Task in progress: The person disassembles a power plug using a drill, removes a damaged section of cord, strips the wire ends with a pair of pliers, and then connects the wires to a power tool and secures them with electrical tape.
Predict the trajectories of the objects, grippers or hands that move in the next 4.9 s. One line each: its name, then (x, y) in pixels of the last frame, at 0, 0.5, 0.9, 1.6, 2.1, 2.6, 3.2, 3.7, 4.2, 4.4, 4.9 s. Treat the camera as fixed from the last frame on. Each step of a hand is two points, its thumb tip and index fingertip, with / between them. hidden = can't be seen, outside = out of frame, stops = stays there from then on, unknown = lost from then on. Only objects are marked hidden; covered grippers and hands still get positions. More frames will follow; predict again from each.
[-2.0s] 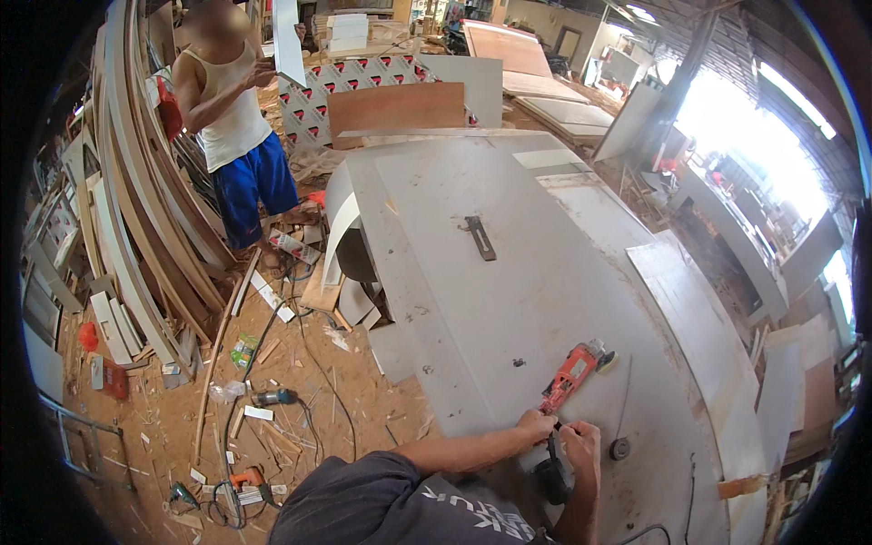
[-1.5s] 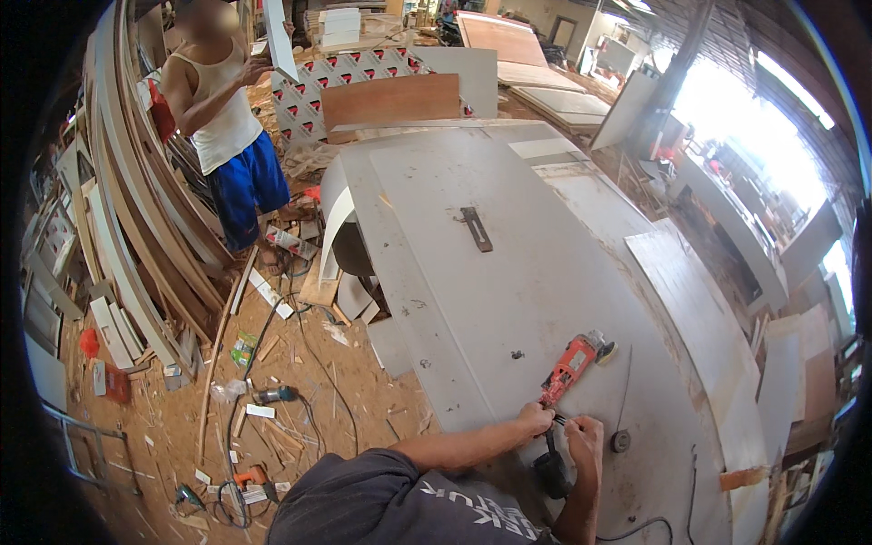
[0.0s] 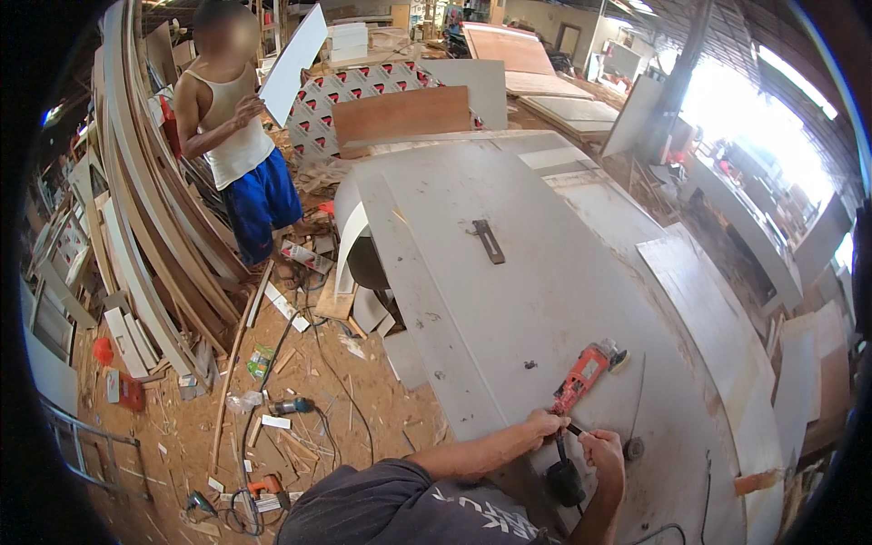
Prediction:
right hand: (583, 436)/(584, 445) (582, 438)/(582, 445) (581, 437)/(580, 446) (577, 438)/(578, 444) (575, 438)/(577, 445) (577, 435)/(578, 443) (576, 437)/(578, 445) (574, 436)/(573, 445) (575, 436)/(573, 445) (575, 438)/(574, 448) (576, 425)/(575, 417)

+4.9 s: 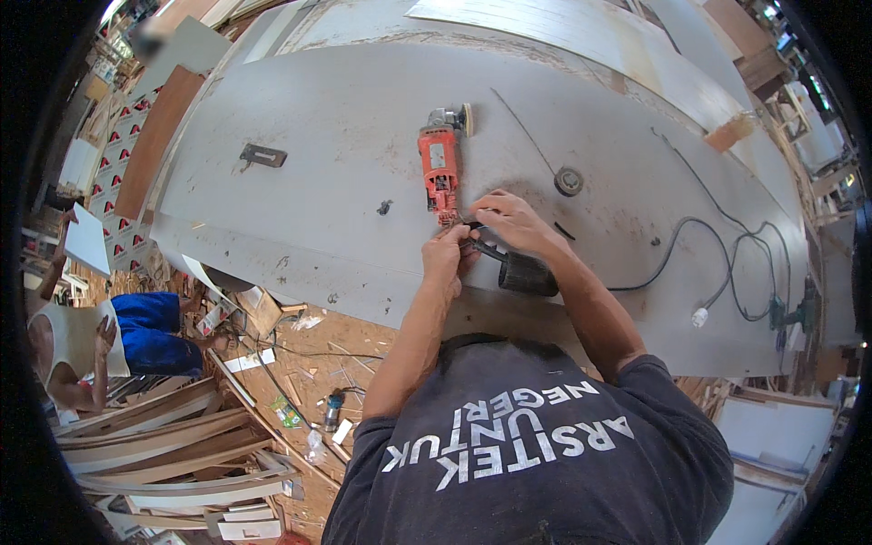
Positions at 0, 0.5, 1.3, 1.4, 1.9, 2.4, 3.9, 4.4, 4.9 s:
right hand: (483, 215)/(477, 208) (482, 227)/(483, 228) (480, 217)/(482, 216) (480, 217)/(484, 217) (472, 218)/(482, 222) (477, 213)/(487, 222) (463, 212)/(474, 216) (467, 222)/(482, 228) (483, 221)/(482, 210)

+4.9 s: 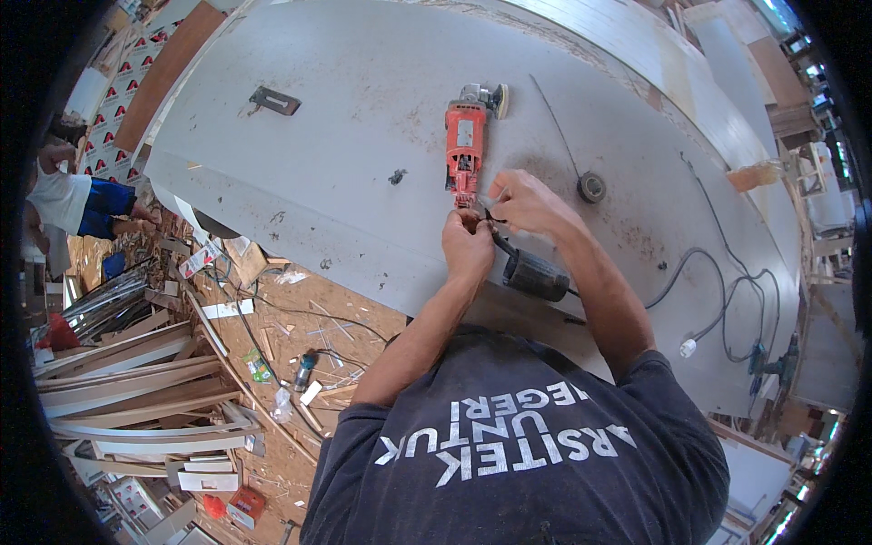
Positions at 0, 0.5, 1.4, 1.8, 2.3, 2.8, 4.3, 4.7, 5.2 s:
right hand: (500, 209)/(500, 197) (504, 199)/(500, 189) (508, 199)/(505, 188) (501, 199)/(501, 187) (509, 191)/(507, 181) (493, 208)/(490, 214) (493, 202)/(500, 203) stops

